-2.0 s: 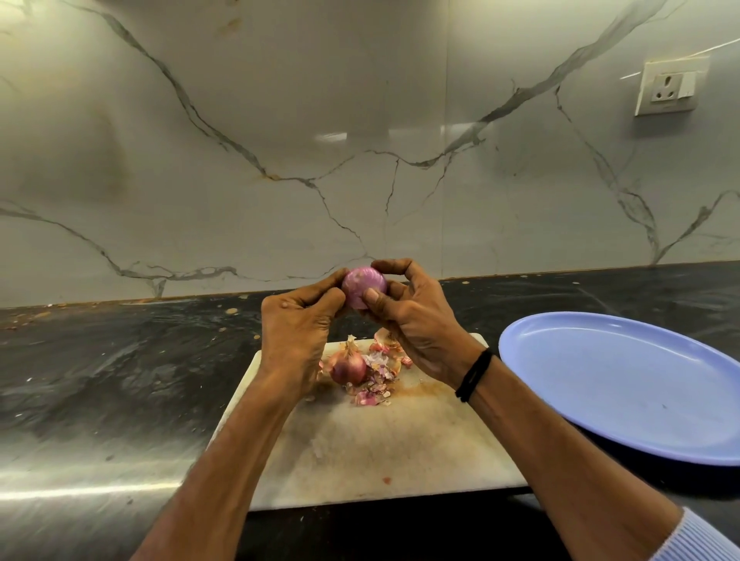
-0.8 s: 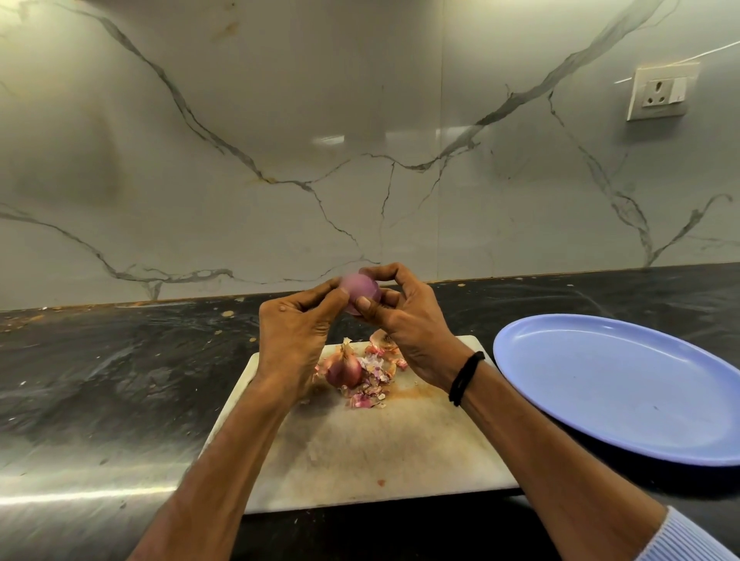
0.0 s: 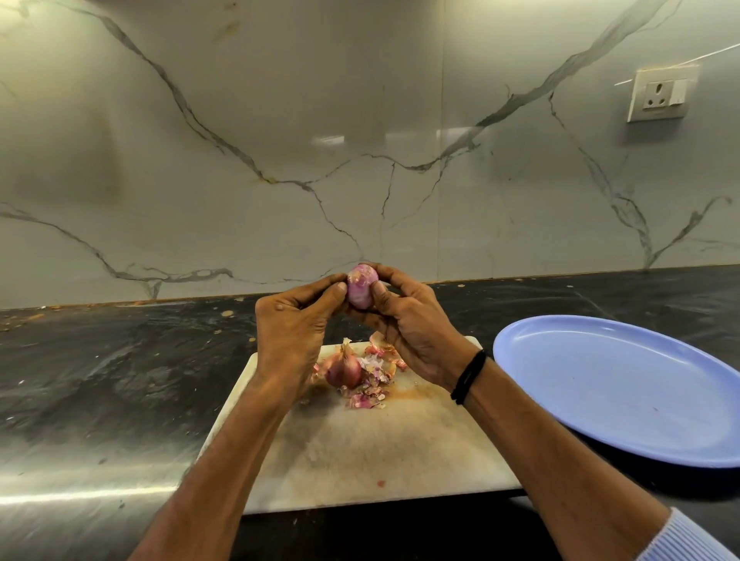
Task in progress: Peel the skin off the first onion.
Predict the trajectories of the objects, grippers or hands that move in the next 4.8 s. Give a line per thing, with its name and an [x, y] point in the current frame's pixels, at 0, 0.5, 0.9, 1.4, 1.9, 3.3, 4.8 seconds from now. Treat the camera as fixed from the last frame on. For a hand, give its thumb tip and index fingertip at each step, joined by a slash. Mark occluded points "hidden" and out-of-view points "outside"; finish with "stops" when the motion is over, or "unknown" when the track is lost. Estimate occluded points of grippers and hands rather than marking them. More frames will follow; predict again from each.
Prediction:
left hand: [342, 290]/[336, 271] [345, 292]/[345, 290] [334, 299]/[334, 289] [351, 295]/[344, 276] [344, 292]/[339, 282] [357, 298]/[346, 286] [339, 275]/[341, 279]
right hand: [371, 284]/[359, 270] [359, 309]/[364, 277] [354, 308]/[360, 277] [367, 294]/[373, 272] [361, 293]/[367, 277] [368, 292]/[367, 276] [376, 294]/[364, 270]

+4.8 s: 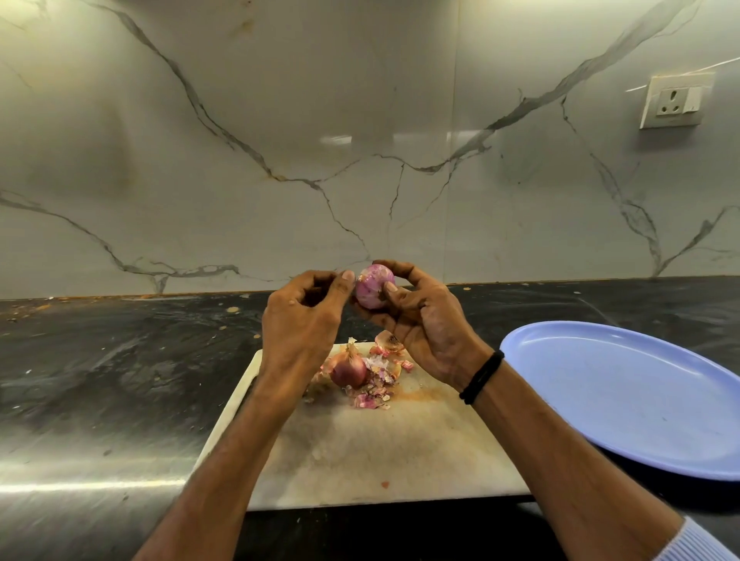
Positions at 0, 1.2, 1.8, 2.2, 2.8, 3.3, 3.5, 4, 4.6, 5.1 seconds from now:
peeled purple onion: [375, 286] [373, 290] [375, 294] [371, 297] [373, 293] [369, 288] [374, 285] [382, 287] [379, 301] [375, 304]
left hand: [349, 274]/[350, 278] [350, 286]/[346, 275] [365, 293]/[355, 280] [360, 296]/[350, 283] [358, 292]/[351, 279] [355, 290]/[349, 279] [355, 286]/[350, 273] [360, 289]/[359, 270] [351, 306]/[356, 287] [355, 305]/[356, 303]
right hand: [384, 294]/[373, 270] [383, 294]/[372, 271] [382, 295]/[370, 274] [376, 297]/[366, 278] [381, 293]/[369, 274] [379, 285]/[365, 268] [387, 281]/[370, 267] [396, 273]/[371, 270] [389, 282]/[368, 283] [384, 285]/[368, 283]

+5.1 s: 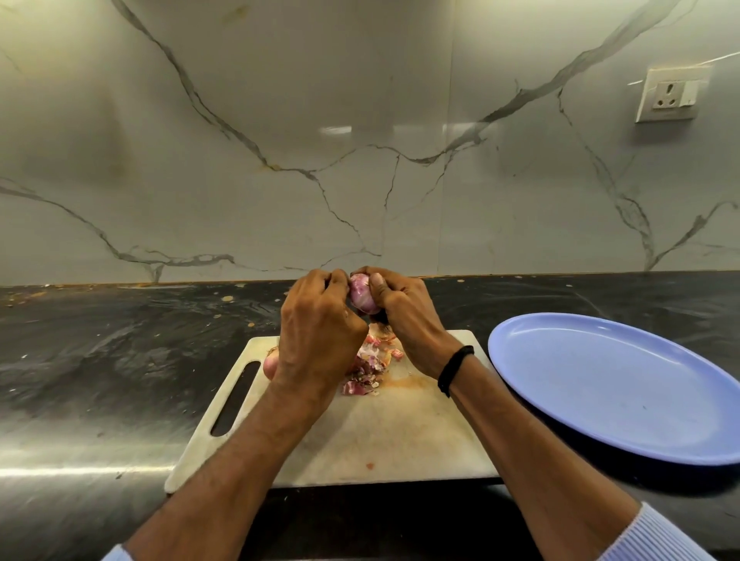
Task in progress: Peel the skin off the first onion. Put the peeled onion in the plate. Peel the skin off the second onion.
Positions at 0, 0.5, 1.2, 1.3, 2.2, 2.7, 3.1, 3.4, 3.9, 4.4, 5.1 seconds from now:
peeled purple onion: [364, 293] [355, 295] [382, 282] [383, 281] [535, 349] [532, 354] stops
red onion with reddish-brown skin: [340, 357] [340, 357] [340, 357] [340, 357] [340, 357] [340, 357] [327, 357] [346, 322] [362, 301] [366, 301] [363, 294]
left hand: [344, 293]/[346, 292] [336, 289]/[339, 299] [325, 284]/[326, 307] [329, 283]/[327, 302] [322, 279]/[333, 309] [290, 266]/[322, 296] [276, 264]/[314, 291] [294, 263]/[322, 286] [357, 293]/[359, 275] [358, 298]/[361, 275] [363, 299]/[356, 268]
right hand: [374, 275]/[358, 273] [371, 277]/[352, 276] [395, 271]/[356, 292] [395, 270]/[357, 290] [528, 350]/[537, 352] [376, 329]/[393, 311] [312, 360]/[327, 353] [329, 317]/[348, 315] [367, 292]/[358, 293] [374, 290]/[368, 288] [374, 285]/[378, 284]

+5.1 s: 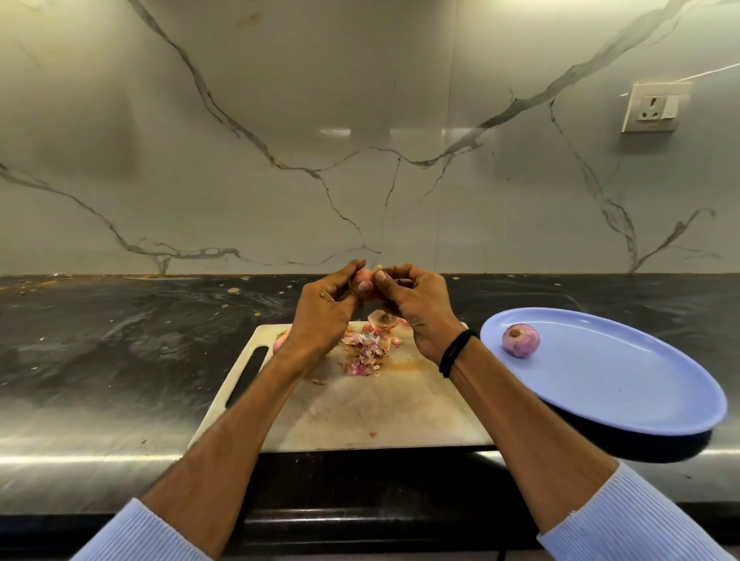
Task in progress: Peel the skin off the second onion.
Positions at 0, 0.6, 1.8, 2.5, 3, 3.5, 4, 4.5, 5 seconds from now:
left hand: [366, 288]/[360, 260] [372, 292]/[365, 264] [348, 279]/[358, 269] [344, 292]/[356, 290] [378, 286]/[364, 252] [357, 287]/[358, 260] [348, 269]/[361, 265] [352, 280]/[357, 263] [359, 292]/[357, 261]
right hand: [377, 275]/[380, 275] [381, 275]/[376, 277] [372, 276]/[366, 272] [389, 273]/[378, 272] [384, 258]/[368, 275] [383, 263]/[369, 281] [373, 274]/[368, 265] [360, 292]/[373, 265] [364, 297]/[374, 266]

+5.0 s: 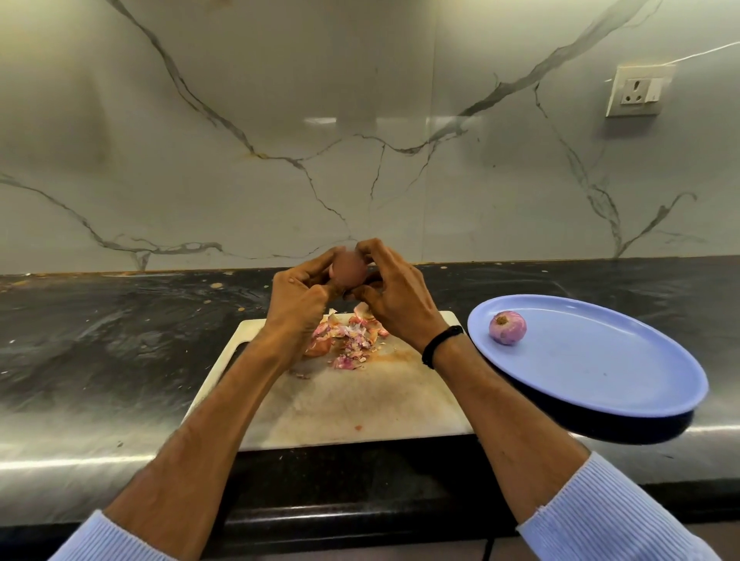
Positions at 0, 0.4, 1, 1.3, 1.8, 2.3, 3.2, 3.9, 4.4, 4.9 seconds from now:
red onion with reddish-brown skin: [348, 271] [348, 272] [346, 267] [347, 270] [341, 263] [345, 268] [339, 259] [341, 262] [342, 270] [338, 264]
left hand: [343, 283]/[340, 252] [343, 289]/[340, 254] [343, 281]/[334, 246] [341, 281]/[333, 249] [340, 272]/[330, 245] [343, 276]/[336, 252] [338, 268]/[332, 244] [340, 268]/[326, 246] [342, 278]/[333, 256] [339, 267]/[330, 249]
right hand: [348, 288]/[357, 257] [353, 290]/[358, 257] [349, 286]/[357, 255] [357, 282]/[359, 264] [367, 263]/[358, 241] [372, 256]/[366, 251] [358, 259]/[359, 242] [346, 280]/[353, 254] [357, 278]/[354, 261] [354, 273]/[352, 257]

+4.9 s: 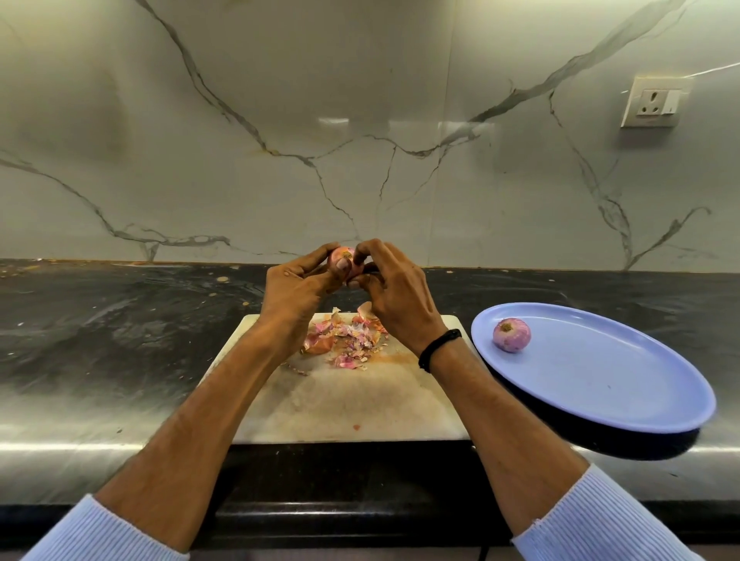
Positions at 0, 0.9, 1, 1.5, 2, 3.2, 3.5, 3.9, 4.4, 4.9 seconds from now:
left hand: [346, 266]/[338, 248] [346, 261]/[343, 246] [347, 261]/[344, 245] [344, 257]/[346, 241] [342, 256]/[348, 249] [333, 252]/[345, 258] [333, 252]/[346, 260] [334, 251]/[347, 258] [341, 260]/[345, 251] [350, 274]/[347, 251]
right hand: [360, 272]/[359, 256] [366, 260]/[361, 250] [368, 259]/[365, 253] [392, 257]/[384, 258] [350, 280]/[360, 251] [352, 270]/[361, 247] [356, 267]/[364, 262] [356, 267]/[359, 249] [351, 269]/[353, 251] [372, 259]/[370, 255]

